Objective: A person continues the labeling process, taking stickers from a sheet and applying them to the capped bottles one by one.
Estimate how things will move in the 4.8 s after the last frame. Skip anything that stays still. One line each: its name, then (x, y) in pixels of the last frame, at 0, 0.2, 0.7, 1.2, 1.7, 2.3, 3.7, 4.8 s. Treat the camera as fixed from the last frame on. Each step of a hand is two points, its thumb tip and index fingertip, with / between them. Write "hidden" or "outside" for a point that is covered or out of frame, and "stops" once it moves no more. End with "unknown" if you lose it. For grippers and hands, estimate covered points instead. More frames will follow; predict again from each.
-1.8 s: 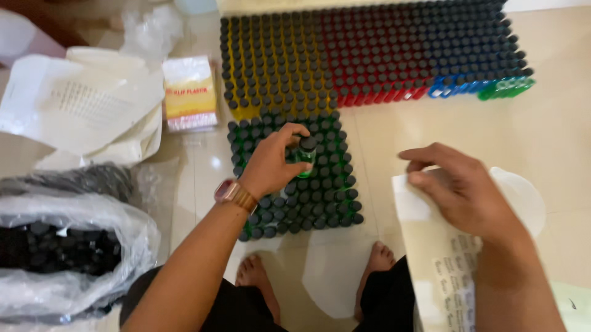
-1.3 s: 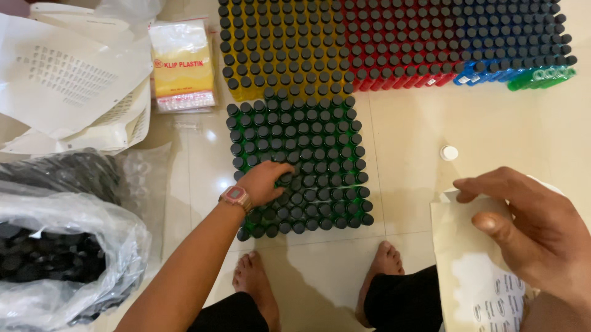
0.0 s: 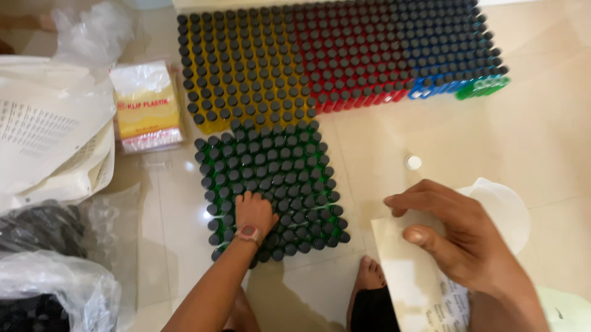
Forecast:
small green bottle with black cap: hidden hidden (337, 215) (359, 318) (378, 290) (352, 282) (360, 297) (354, 286)
white sheet of printed stickers: (420, 281) (430, 288) (437, 327) (432, 323) (446, 265) (414, 267) (423, 283) (427, 300)
left hand: (277, 218)/(265, 215) (281, 211)/(262, 205) (324, 199)/(322, 197) (402, 295)/(396, 290) (411, 249)/(410, 239) (384, 249)/(383, 238) (396, 273)/(394, 253) (390, 268)/(396, 254)
right hand: (410, 230)/(388, 206) (434, 218)/(395, 196) (469, 187)/(397, 173) (496, 131)/(412, 134) outside (390, 268)/(401, 253) (419, 264)/(411, 265) (411, 265)/(422, 272)

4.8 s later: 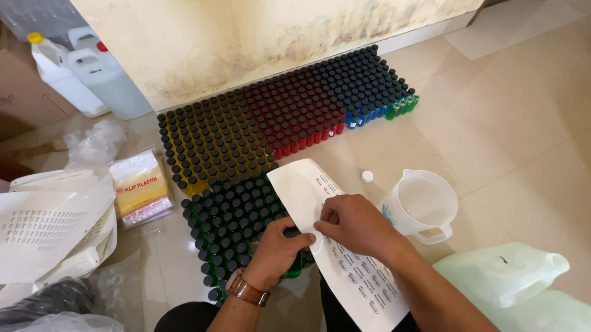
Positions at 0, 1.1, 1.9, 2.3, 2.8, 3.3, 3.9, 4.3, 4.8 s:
small green bottle with black cap: (293, 256) (255, 219) (262, 180) (269, 178) (274, 177) (273, 177) (268, 176) (272, 177) (273, 177)
white sheet of printed stickers: (340, 249) (334, 240) (327, 249) (327, 251) stops
small white label sticker: hidden (293, 183) (280, 195) (279, 194) (279, 188) (278, 188) (277, 183) (277, 190) (277, 189)
left hand: (314, 236)/(318, 227) (249, 188)/(243, 188) (248, 177)/(258, 158) (257, 175)/(262, 156) (262, 174)/(269, 156) (260, 175)/(268, 159) (255, 174)/(263, 159) (262, 176)/(267, 160) (262, 177)/(268, 161)
right hand: (316, 224)/(327, 228) (291, 187)/(292, 169) (280, 195)/(277, 184) (278, 189)/(276, 182) (280, 187)/(292, 151) (278, 187)/(292, 153) (279, 185)/(279, 179) (277, 188)/(284, 159) (278, 188)/(293, 152)

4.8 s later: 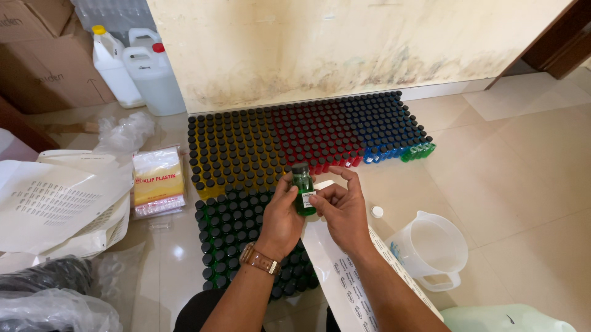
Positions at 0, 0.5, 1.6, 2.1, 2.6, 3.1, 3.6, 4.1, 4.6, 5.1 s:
small green bottle with black cap: (304, 189) (304, 190) (306, 189) (310, 191) (312, 190) (313, 192) (314, 191) (311, 189) (285, 191) (259, 241)
white sheet of printed stickers: (348, 272) (349, 272) (350, 277) (350, 277) (349, 277) (349, 277) (349, 277) (353, 277) (362, 262) (369, 246)
small white label sticker: (308, 200) (309, 199) (310, 195) (311, 200) (314, 197) (313, 201) (315, 200) (313, 196) (287, 200) hidden
left hand: (295, 186)/(301, 173) (294, 186)/(301, 172) (295, 187)/(305, 172) (295, 187)/(307, 173) (305, 188)/(312, 168) (298, 187)/(308, 169) (305, 187)/(311, 168) (306, 193)/(313, 171) (286, 196)/(281, 168) (260, 249)/(267, 233)
right hand: (311, 199)/(329, 169) (310, 198)/(329, 170) (302, 196)/(321, 175) (320, 183)/(317, 176) (321, 184)/(320, 180) (318, 187)/(321, 183) (320, 187)/(322, 183) (312, 206)/(320, 182) (328, 205)/(331, 186) (345, 214)/(343, 199)

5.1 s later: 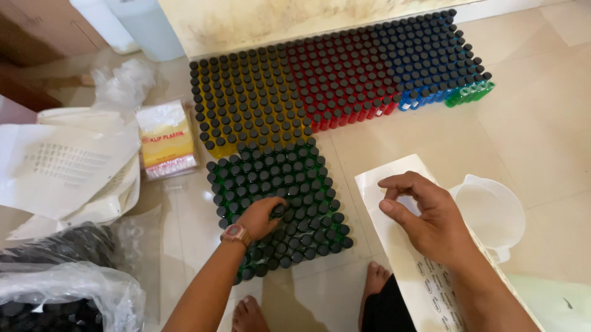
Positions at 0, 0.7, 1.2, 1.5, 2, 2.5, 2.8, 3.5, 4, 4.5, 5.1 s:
small green bottle with black cap: hidden hidden hidden hidden (278, 196) (336, 296) (359, 305) (367, 318) (363, 311) (356, 311) (337, 273)
white sheet of printed stickers: (416, 249) (418, 239) (421, 241) (421, 244) (429, 257) (425, 278) (418, 290) (418, 281) (417, 287) (415, 285) (411, 281)
left hand: (278, 221)/(286, 203) (273, 232)/(281, 217) (284, 227)/(279, 216) (297, 220)/(282, 217) (287, 199)/(276, 190) (349, 251)/(354, 260) (390, 277)/(389, 265) (396, 283)/(399, 281) (396, 295)/(406, 288) (392, 296)/(401, 285) (362, 247)/(367, 252)
right hand: (384, 204)/(381, 183) (387, 207)/(383, 192) (386, 204)/(382, 189) (380, 202)/(377, 187) (456, 174)/(401, 169) (481, 176)/(413, 166) (502, 192)/(443, 182) (396, 291)/(405, 283) (402, 288)/(407, 298) (430, 276)/(425, 279) (406, 213)/(410, 214)

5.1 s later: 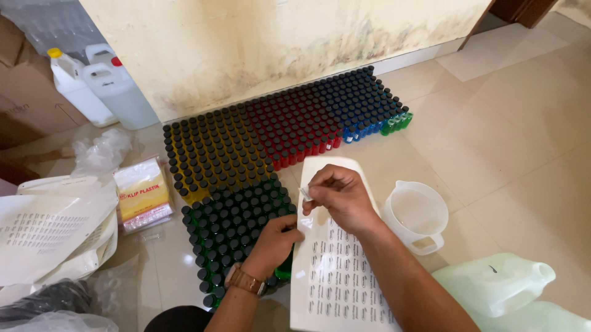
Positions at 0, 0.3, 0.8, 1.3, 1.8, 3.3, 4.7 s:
small green bottle with black cap: (285, 258) (277, 243) (265, 217) (276, 192) (294, 193) stops
white sheet of printed stickers: (342, 254) (334, 245) (357, 240) (352, 241) (358, 244) (356, 244) (352, 248)
left hand: (302, 235)/(306, 237) (299, 215)/(308, 203) (266, 204)/(252, 178) (260, 181)/(277, 174) (284, 184)/(297, 182) (282, 186)/(292, 179) (280, 182)/(292, 173)
right hand: (310, 188)/(311, 188) (303, 193)/(301, 175) (311, 189)/(311, 184) (303, 203)/(302, 190) (310, 196)/(306, 187) (303, 198)/(313, 174) (311, 190)/(318, 169)

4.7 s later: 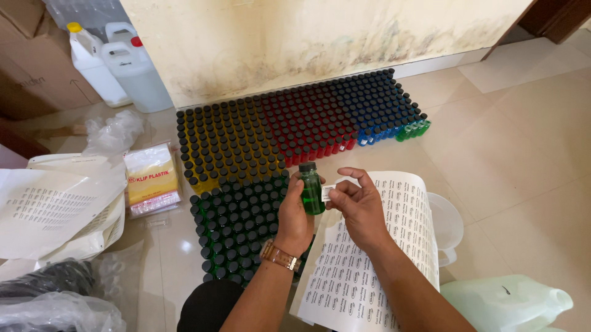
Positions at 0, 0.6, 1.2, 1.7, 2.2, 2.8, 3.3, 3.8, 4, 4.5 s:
small green bottle with black cap: (311, 189) (312, 189) (314, 191) (314, 191) (314, 190) (318, 191) (327, 186) (292, 193) (270, 204) (263, 235)
white sheet of printed stickers: (369, 255) (369, 255) (371, 255) (372, 254) (373, 254) (372, 255) (368, 252) (376, 253) (381, 250) (378, 232)
small white label sticker: (328, 193) (321, 199) (320, 198) (320, 198) (320, 196) (319, 199) (329, 192) (297, 196) hidden hidden
left hand: (299, 180)/(311, 172) (299, 183)/(311, 172) (305, 185)/(313, 173) (306, 186)/(313, 173) (305, 186)/(312, 172) (307, 186)/(319, 172) (322, 186)/(324, 162) (302, 199)/(282, 163) (280, 207)/(270, 183) (268, 239)/(266, 225)
right hand: (332, 192)/(340, 171) (323, 197)/(334, 174) (321, 197)/(337, 171) (321, 198)/(338, 172) (321, 198)/(337, 173) (319, 197)/(331, 178) (335, 184)/(334, 172) (347, 190)/(335, 186) (355, 192)/(343, 189) (368, 197)/(355, 195)

